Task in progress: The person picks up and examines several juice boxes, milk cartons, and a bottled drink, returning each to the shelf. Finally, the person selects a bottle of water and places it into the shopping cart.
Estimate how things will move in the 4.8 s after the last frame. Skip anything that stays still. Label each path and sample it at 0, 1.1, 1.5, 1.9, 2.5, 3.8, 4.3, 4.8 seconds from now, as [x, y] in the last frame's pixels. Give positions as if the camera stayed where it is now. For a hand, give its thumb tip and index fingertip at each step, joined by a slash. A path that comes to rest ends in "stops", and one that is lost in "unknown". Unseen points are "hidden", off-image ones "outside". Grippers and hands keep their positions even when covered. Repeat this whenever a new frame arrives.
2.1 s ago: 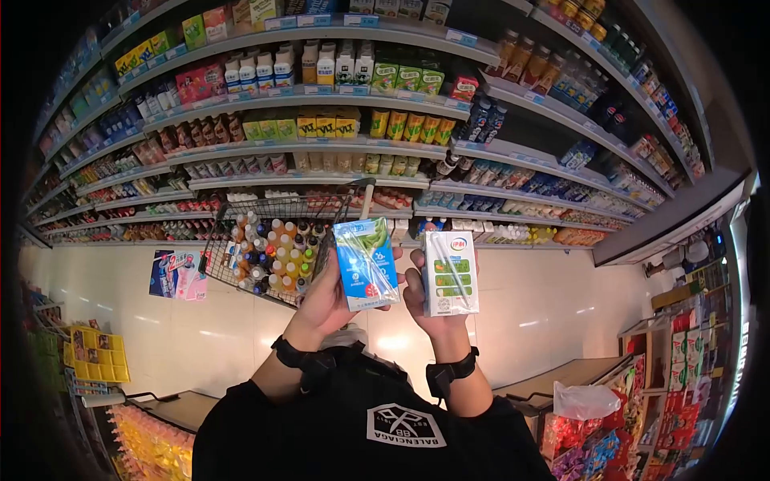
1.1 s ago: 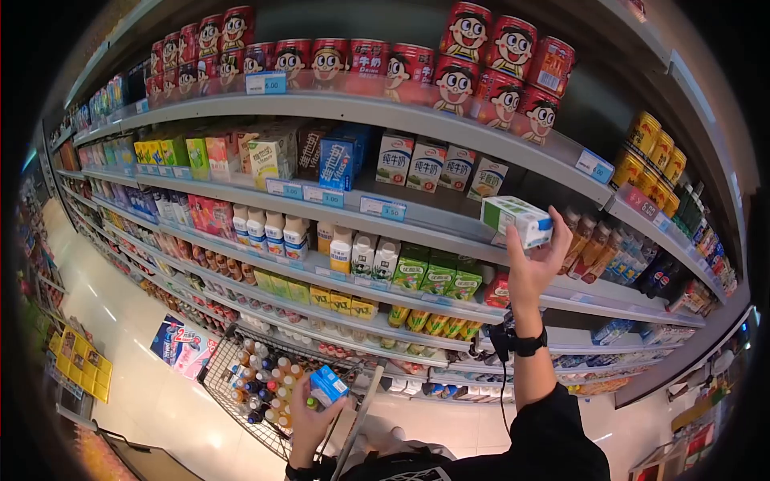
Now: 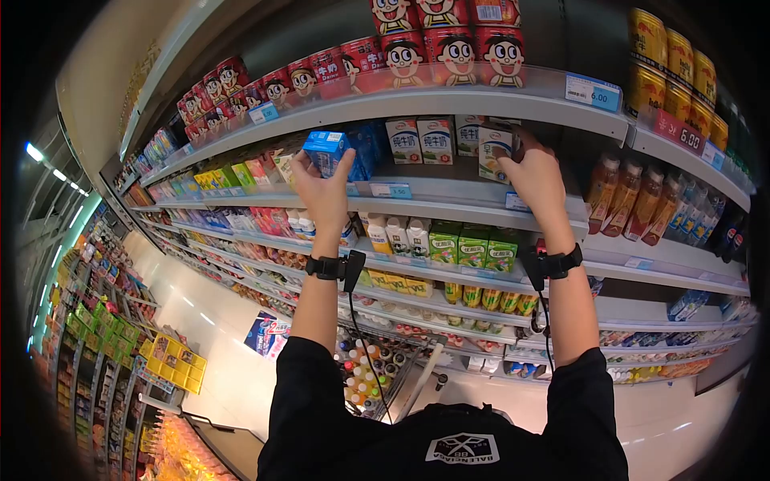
blue Vitasoy carton: [327, 154] [342, 161] stops
brown Vitasoy carton: hidden hidden hidden hidden hidden [297, 354] [218, 298] [184, 296]
left hand: [352, 151]/[317, 148] [394, 382]/[375, 366] [378, 463]/[366, 454] outside outside [219, 437]/[222, 439] [211, 354]/[214, 353] [177, 297]/[190, 301]
right hand: [502, 154]/[513, 130] [526, 168]/[526, 151] [376, 415]/[369, 403] [352, 464]/[350, 453] [371, 469]/[377, 459] [296, 360]/[300, 348] [214, 309]/[225, 291] [181, 288]/[192, 278]

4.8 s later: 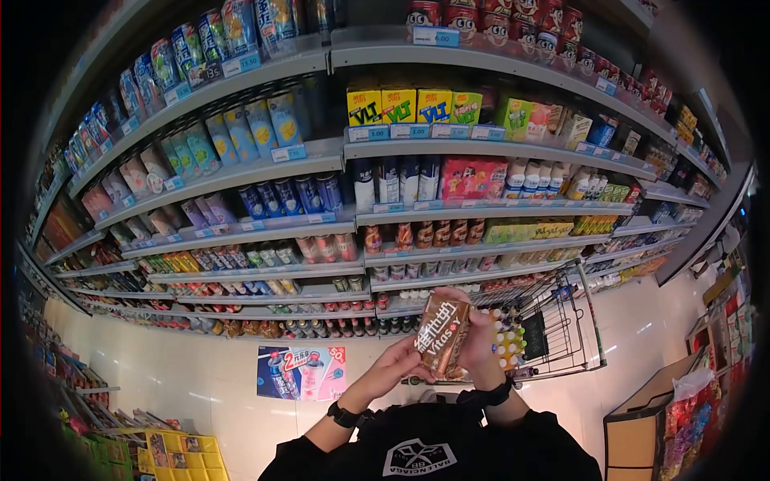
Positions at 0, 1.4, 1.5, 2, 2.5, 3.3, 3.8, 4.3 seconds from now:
brown Vitasoy carton: [442, 333] [469, 361] [470, 366] [536, 359] [597, 343] [676, 260] [661, 147] [630, 136]
left hand: [412, 350]/[434, 339] [429, 353]/[481, 369] [432, 357]/[482, 372] [499, 397]/[498, 366] [574, 353]/[594, 355] [588, 331]/[579, 309] [488, 363]/[475, 357] [486, 362]/[476, 356]
right hand: [473, 310]/[438, 290] [487, 370]/[464, 346] [490, 375]/[467, 347] [540, 373]/[531, 340] [612, 368]/[619, 337] [644, 270]/[658, 250] [610, 132]/[629, 120] [595, 130]/[609, 117]

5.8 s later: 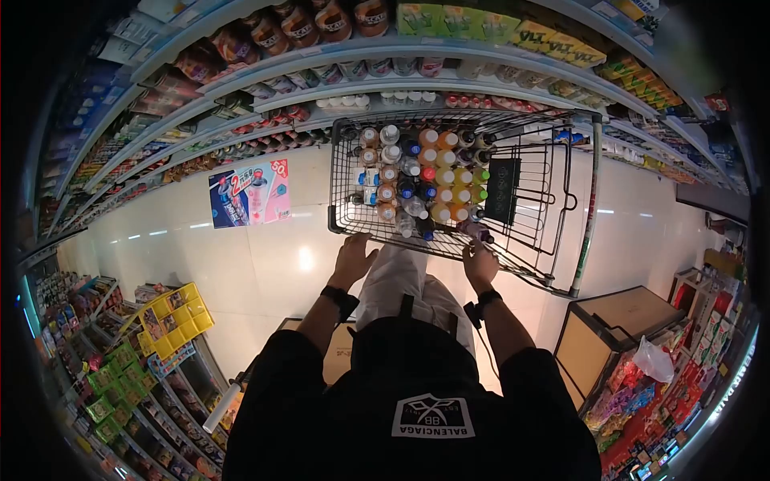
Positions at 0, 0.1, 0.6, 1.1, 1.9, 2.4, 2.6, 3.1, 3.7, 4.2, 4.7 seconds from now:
white and green breakfast milk carton: [369, 197] [369, 197] [368, 191] [376, 206] [490, 370] [503, 439] [513, 448] [561, 436] [624, 386] [680, 316] [703, 296]
left hand: [377, 252]/[370, 235] [374, 230]/[367, 217] [381, 199]/[365, 194] [369, 208]/[361, 206] [477, 363]/[496, 319] outside/[544, 417] outside/[539, 452] outside/[544, 475] [606, 401]/[619, 355] [671, 287]/[684, 291] [688, 321]/[711, 297]
right hand: [468, 248]/[473, 246] [470, 240]/[474, 241] [475, 236]/[477, 239] [476, 238]/[479, 243] [471, 395]/[498, 403] [445, 438]/[501, 446] [464, 446]/[536, 432] [585, 430]/[557, 445] [597, 421]/[648, 414] [657, 380]/[677, 376] [685, 321]/[714, 281]

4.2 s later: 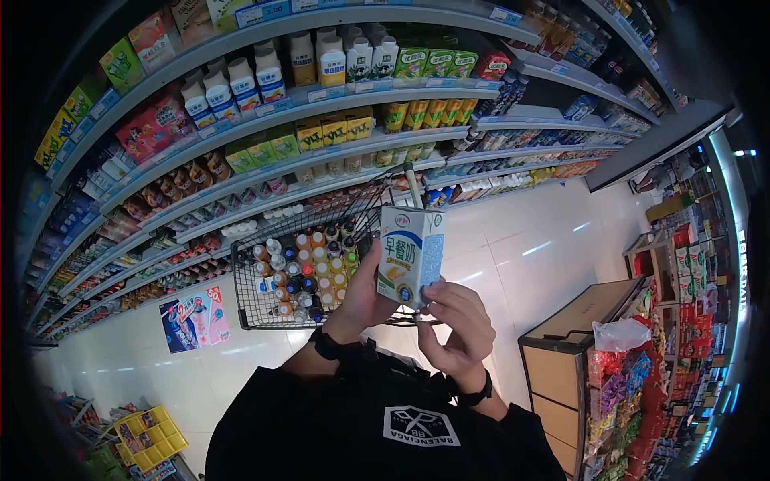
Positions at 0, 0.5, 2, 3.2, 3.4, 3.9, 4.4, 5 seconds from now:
white and green breakfast milk carton: [409, 256] [459, 228] outside outside stops
left hand: [375, 241]/[419, 237] [445, 256]/[450, 218] [434, 280]/[412, 266] [370, 404]/[348, 399] [348, 430]/[326, 425] [302, 460]/[286, 458] [261, 436]/[254, 434] [247, 432]/[245, 432]
right hand: [418, 321]/[429, 303] [445, 259]/[476, 205] outside [414, 303]/[408, 298] [408, 301]/[405, 294] [363, 294]/[362, 286] [267, 312]/[258, 296] [254, 296]/[255, 283]

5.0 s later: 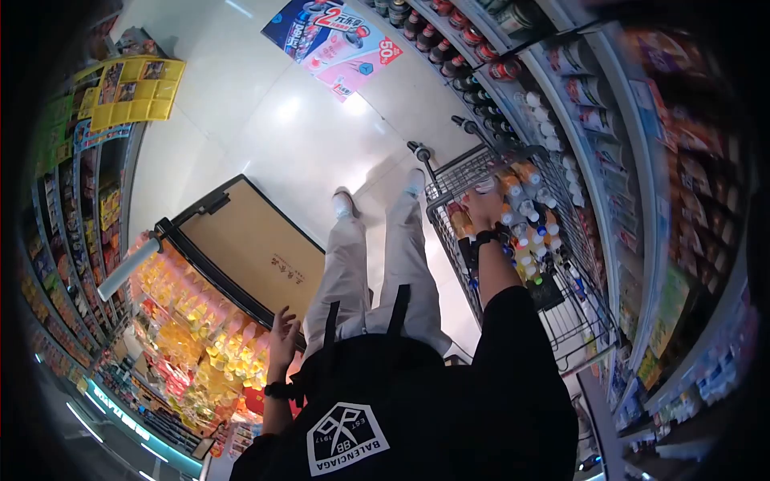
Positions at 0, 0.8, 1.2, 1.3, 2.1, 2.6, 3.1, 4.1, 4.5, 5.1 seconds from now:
white and blue pure milk carton: [486, 189] outside outside outside outside outside outside [575, 472] [573, 473] outside
left hand: [299, 323]/[289, 307] [281, 474]/[315, 454] outside outside outside outside outside/[523, 479] outside/[580, 480] [567, 478]/[581, 470] outside
right hand: [470, 195]/[487, 189] outside outside outside outside outside outside [576, 467]/[583, 459] [577, 476]/[587, 464] outside/[584, 474]

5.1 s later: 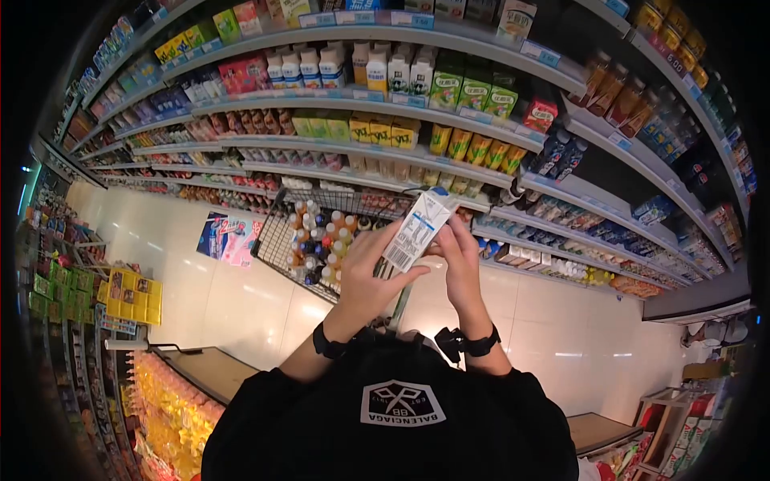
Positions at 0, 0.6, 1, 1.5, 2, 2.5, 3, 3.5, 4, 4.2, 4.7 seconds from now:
white and blue pure milk carton: [416, 231] [459, 43] outside outside hidden hidden hidden hidden hidden hidden hidden
left hand: [421, 271]/[399, 223] [331, 245]/[325, 225] [288, 233]/[288, 221] [286, 230]/[288, 218] [264, 308]/[257, 291] [261, 366]/[252, 348] [239, 373]/[231, 355] [189, 347]/[183, 334] [171, 314]/[169, 307] [171, 296]/[170, 293] [181, 276]/[183, 281]
right hand: [438, 231]/[430, 211] [429, 54]/[471, 41] outside outside [350, 272]/[356, 252] [361, 309]/[367, 302] [360, 305]/[364, 299] [332, 284]/[339, 284] [272, 264]/[279, 256] [275, 246]/[283, 241] [287, 238]/[290, 247]

